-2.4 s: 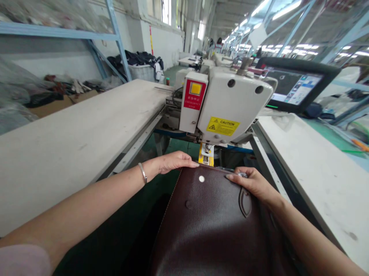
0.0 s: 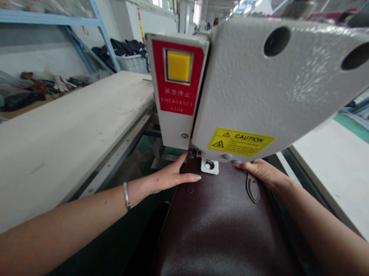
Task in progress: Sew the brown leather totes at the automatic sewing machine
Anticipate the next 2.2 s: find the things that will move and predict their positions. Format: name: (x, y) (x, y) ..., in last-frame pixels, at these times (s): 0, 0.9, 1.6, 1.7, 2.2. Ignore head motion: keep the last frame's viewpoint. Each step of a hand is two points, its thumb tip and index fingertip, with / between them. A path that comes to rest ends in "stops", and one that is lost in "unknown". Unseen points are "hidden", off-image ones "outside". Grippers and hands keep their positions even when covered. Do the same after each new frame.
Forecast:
brown leather tote: (222, 224) (223, 228) (220, 232) (223, 233) (220, 237)
left hand: (202, 178)/(198, 154) (204, 181)/(196, 154) (208, 186)/(199, 160) (207, 186)/(200, 161) (208, 181)/(201, 162)
right hand: (233, 164)/(241, 168) (233, 164)/(240, 168) (235, 167)/(235, 168) (236, 167)/(233, 167) (235, 165)/(233, 160)

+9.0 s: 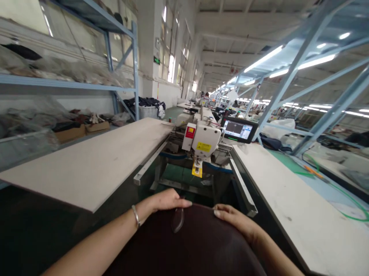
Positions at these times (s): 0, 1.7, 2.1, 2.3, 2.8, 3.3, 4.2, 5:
brown leather tote: (187, 247) (179, 191) (179, 191) (179, 194) (179, 193) (178, 192) stops
left hand: (194, 200)/(178, 204) (186, 162)/(177, 167) (189, 163)/(178, 167) (189, 164)/(178, 167) (187, 163)/(178, 166) (184, 159)/(180, 161) unknown
right hand: (215, 209)/(219, 220) (206, 170)/(211, 167) (204, 173)/(203, 174) (201, 172)/(201, 176) (211, 174)/(209, 179) (204, 169)/(202, 171) (203, 173)/(202, 173) (203, 171)/(202, 170)

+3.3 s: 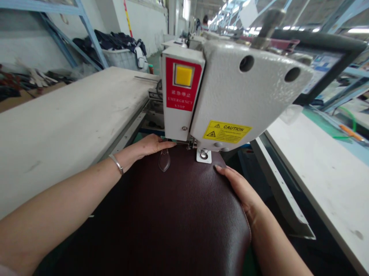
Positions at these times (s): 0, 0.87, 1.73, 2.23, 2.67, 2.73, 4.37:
brown leather tote: (170, 216) (164, 221) (165, 220) (165, 218) (165, 218) (164, 219) (166, 215)
right hand: (215, 167)/(210, 163) (213, 175)/(209, 169) (215, 170)/(210, 164) (213, 171)/(209, 165) (212, 166)/(207, 162) (211, 164)/(208, 160) (212, 161)/(205, 159)

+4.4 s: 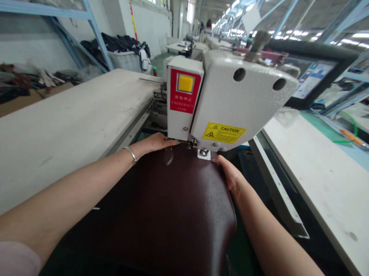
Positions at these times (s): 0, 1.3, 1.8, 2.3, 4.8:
brown leather tote: (166, 211) (158, 232) outside outside (208, 202)
right hand: (211, 161)/(204, 159) (222, 210)/(215, 200) unknown

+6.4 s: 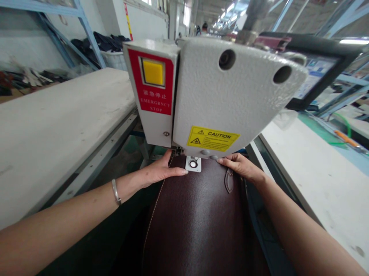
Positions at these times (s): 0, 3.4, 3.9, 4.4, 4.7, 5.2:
brown leather tote: (199, 219) outside outside (144, 249) (149, 241) (150, 237)
left hand: (188, 172)/(185, 149) (194, 222)/(180, 213) (181, 197)/(175, 192) (172, 160)/(165, 162) (172, 151)/(165, 155) (169, 147)/(164, 153)

